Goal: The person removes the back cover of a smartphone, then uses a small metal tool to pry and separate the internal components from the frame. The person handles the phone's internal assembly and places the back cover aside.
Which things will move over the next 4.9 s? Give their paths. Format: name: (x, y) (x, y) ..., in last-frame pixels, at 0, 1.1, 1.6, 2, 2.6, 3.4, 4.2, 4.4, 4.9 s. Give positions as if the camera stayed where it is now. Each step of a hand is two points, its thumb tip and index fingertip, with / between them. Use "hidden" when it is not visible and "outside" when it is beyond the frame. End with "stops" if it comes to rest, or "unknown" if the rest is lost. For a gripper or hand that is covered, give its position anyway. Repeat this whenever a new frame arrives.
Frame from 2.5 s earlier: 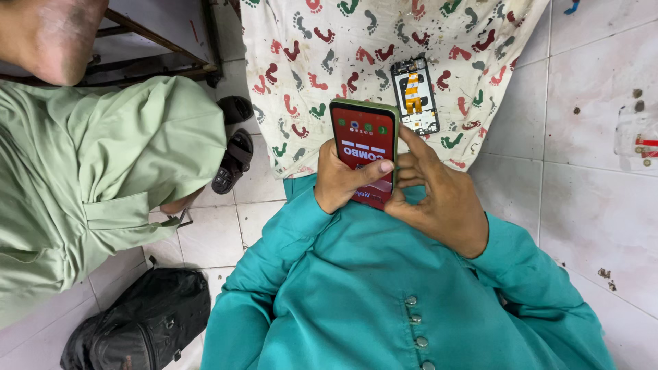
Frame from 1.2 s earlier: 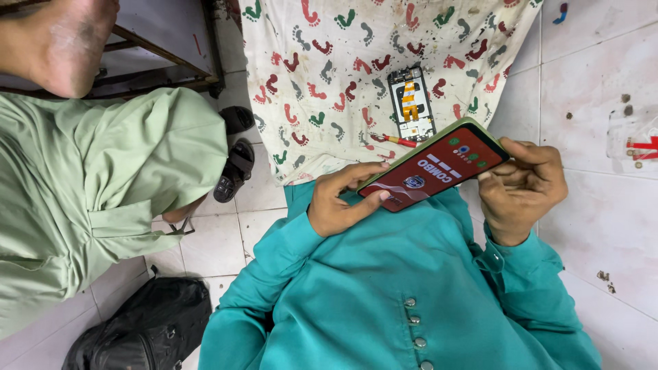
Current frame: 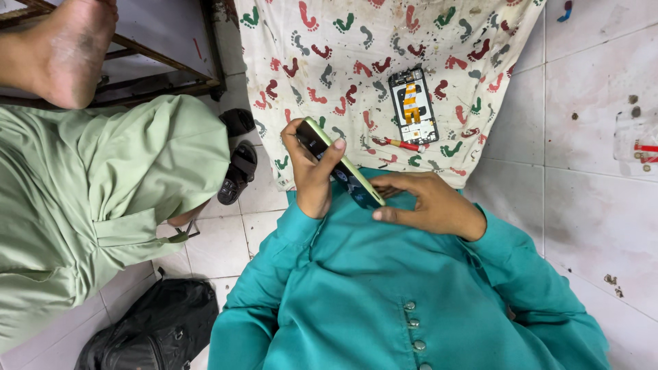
light green smartphone: (340, 164) (334, 166) (337, 166) (336, 166) (338, 166) outside stops
left hand: (341, 143)/(308, 120) (329, 143)/(299, 121) (333, 142)/(304, 120) (334, 141)/(305, 119) (335, 142)/(307, 122) outside outside outside outside
right hand: (378, 218)/(368, 185) outside outside outside outside (309, 6)/outside (319, 7)/outside outside outside

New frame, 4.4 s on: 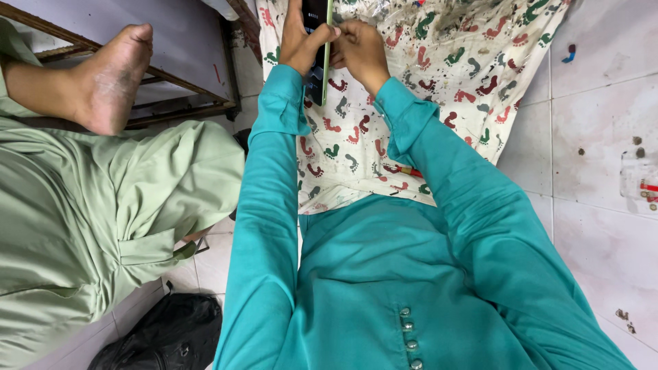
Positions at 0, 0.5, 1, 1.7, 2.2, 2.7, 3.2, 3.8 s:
light green smartphone: (318, 41) (317, 42) (317, 45) (318, 45) (315, 42) (350, 109) (346, 144) (314, 247)
small thin metal pry tool: hidden hidden hidden hidden (357, 85) (414, 169) (413, 192) (410, 232)
left hand: (335, 32)/outside (332, 29)/outside (330, 31)/outside (331, 32)/outside (334, 30)/outside (361, 82)/(321, 49) (355, 161)/(331, 118) (370, 254)/(358, 229)
right hand: (333, 32)/(330, 36) (331, 29)/(333, 18) (334, 35)/(332, 22) (335, 38)/(335, 23) (355, 91)/(359, 78) (426, 172)/(424, 159) (422, 191)/(426, 180) (413, 246)/(424, 236)

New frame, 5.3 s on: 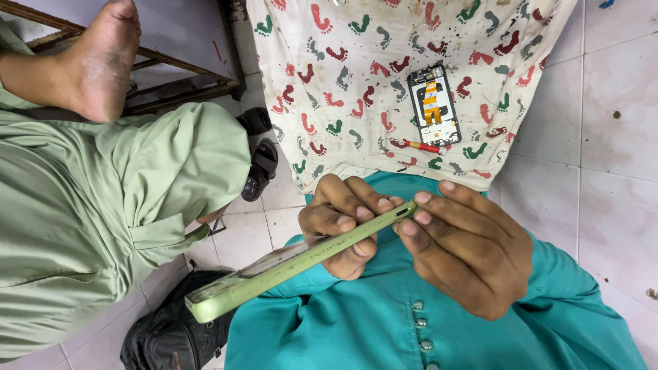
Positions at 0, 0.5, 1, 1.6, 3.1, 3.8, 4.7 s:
light green smartphone: (314, 254) (309, 240) (324, 223) (333, 218) (348, 206) (354, 214) (358, 214)
left hand: (366, 246)/(350, 224) (371, 237)/(360, 217) (352, 231)/(356, 205) (345, 231)/(350, 206) (341, 221)/(350, 201) (357, 229)/(364, 210) (364, 230)/(373, 209)
right hand: (401, 220)/(406, 222) (406, 220)/(408, 210) (409, 206)/(410, 201) (401, 202)/(405, 200) (411, 199)/(418, 189) (409, 209)/(417, 202) (401, 217)/(412, 211)

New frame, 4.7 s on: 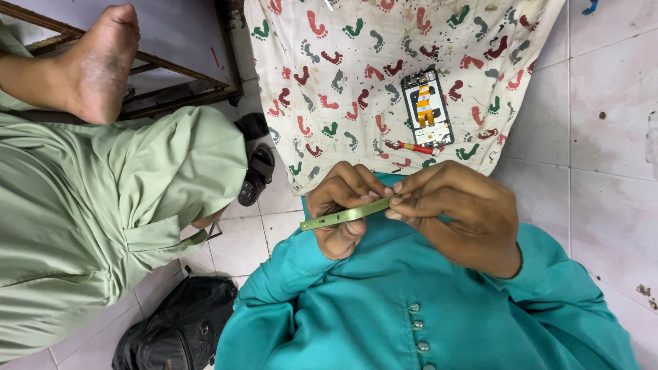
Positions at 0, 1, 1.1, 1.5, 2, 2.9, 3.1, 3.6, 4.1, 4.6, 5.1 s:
light green smartphone: (352, 213) (362, 200) (370, 199) (369, 209) (368, 215) (368, 222) (371, 226) (363, 225) (369, 232) stops
left hand: (358, 228)/(367, 208) (356, 216)/(365, 196) (356, 221)/(364, 199) (358, 229)/(369, 206) (365, 237)/(368, 214) (386, 236)/(377, 214) (392, 241)/(376, 220) (394, 229)/(378, 217) (403, 231)/(378, 219) (399, 233)/(381, 224) (397, 233)/(383, 221)
right hand: (394, 215)/(403, 209) (392, 199)/(408, 195) (385, 204)/(403, 200) (384, 215)/(403, 208) (392, 219)/(398, 213) (389, 222)/(401, 221) (389, 229)/(398, 225) (408, 224)/(408, 212) (399, 222)/(413, 222) (416, 229)/(413, 220) (419, 228)/(415, 219)

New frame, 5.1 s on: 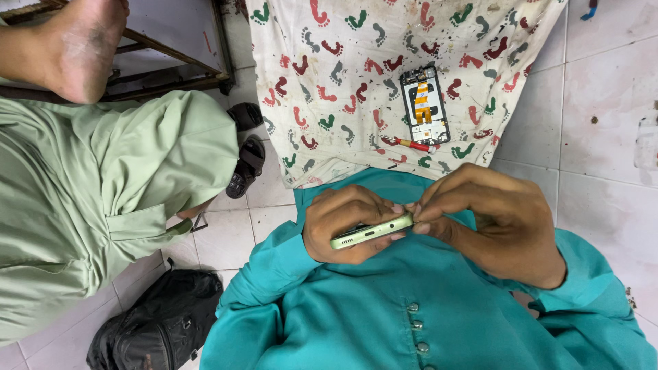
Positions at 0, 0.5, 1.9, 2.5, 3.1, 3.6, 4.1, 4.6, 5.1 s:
light green smartphone: (372, 229) (380, 223) (373, 218) (375, 213) (371, 211) (372, 205) (379, 204) (385, 204) (389, 199)
left hand: (399, 229)/(386, 217) (393, 228)/(390, 209) (385, 231)/(380, 216) (395, 224)/(389, 206) (394, 223)/(393, 200) (393, 220)/(382, 200) (398, 217)/(385, 196) (406, 219)/(389, 197) (406, 215)/(386, 193)
right hand: (423, 225)/(420, 215) (432, 214)/(429, 215) (408, 228)/(403, 218) (411, 220)/(405, 206) (404, 217)/(402, 207) (401, 212)/(397, 201) (405, 204)/(398, 194) (405, 201)/(401, 194) (416, 205)/(412, 194)

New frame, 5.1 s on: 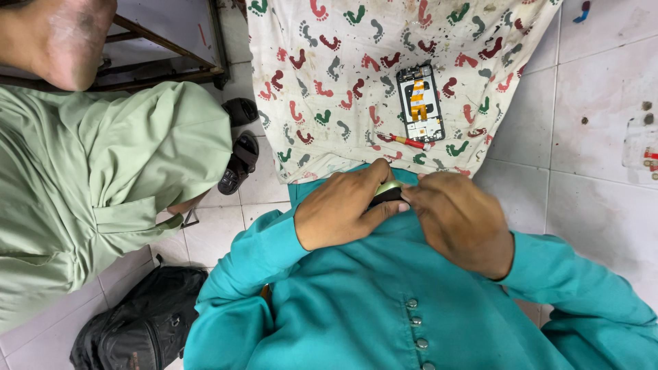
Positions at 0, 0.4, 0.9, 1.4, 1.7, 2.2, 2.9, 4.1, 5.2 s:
light green smartphone: (388, 194) (389, 202) (390, 203) (394, 204) (397, 207) (399, 209) (396, 204) (402, 212) (389, 214)
left hand: (405, 210)/(385, 188) (402, 217)/(380, 197) (404, 219)/(384, 199) (402, 219)/(384, 200) (405, 223)/(386, 204) (406, 225)/(387, 206) (404, 219)/(386, 199) (406, 227)/(389, 211) (391, 235)/(387, 203)
right hand: (415, 200)/(412, 189) (416, 206)/(419, 197) (411, 204)/(413, 196) (410, 200)/(409, 195) (410, 208)/(411, 202) (410, 209)/(414, 204) (409, 206)/(411, 205) (413, 209)/(417, 208) (410, 201)/(407, 192)

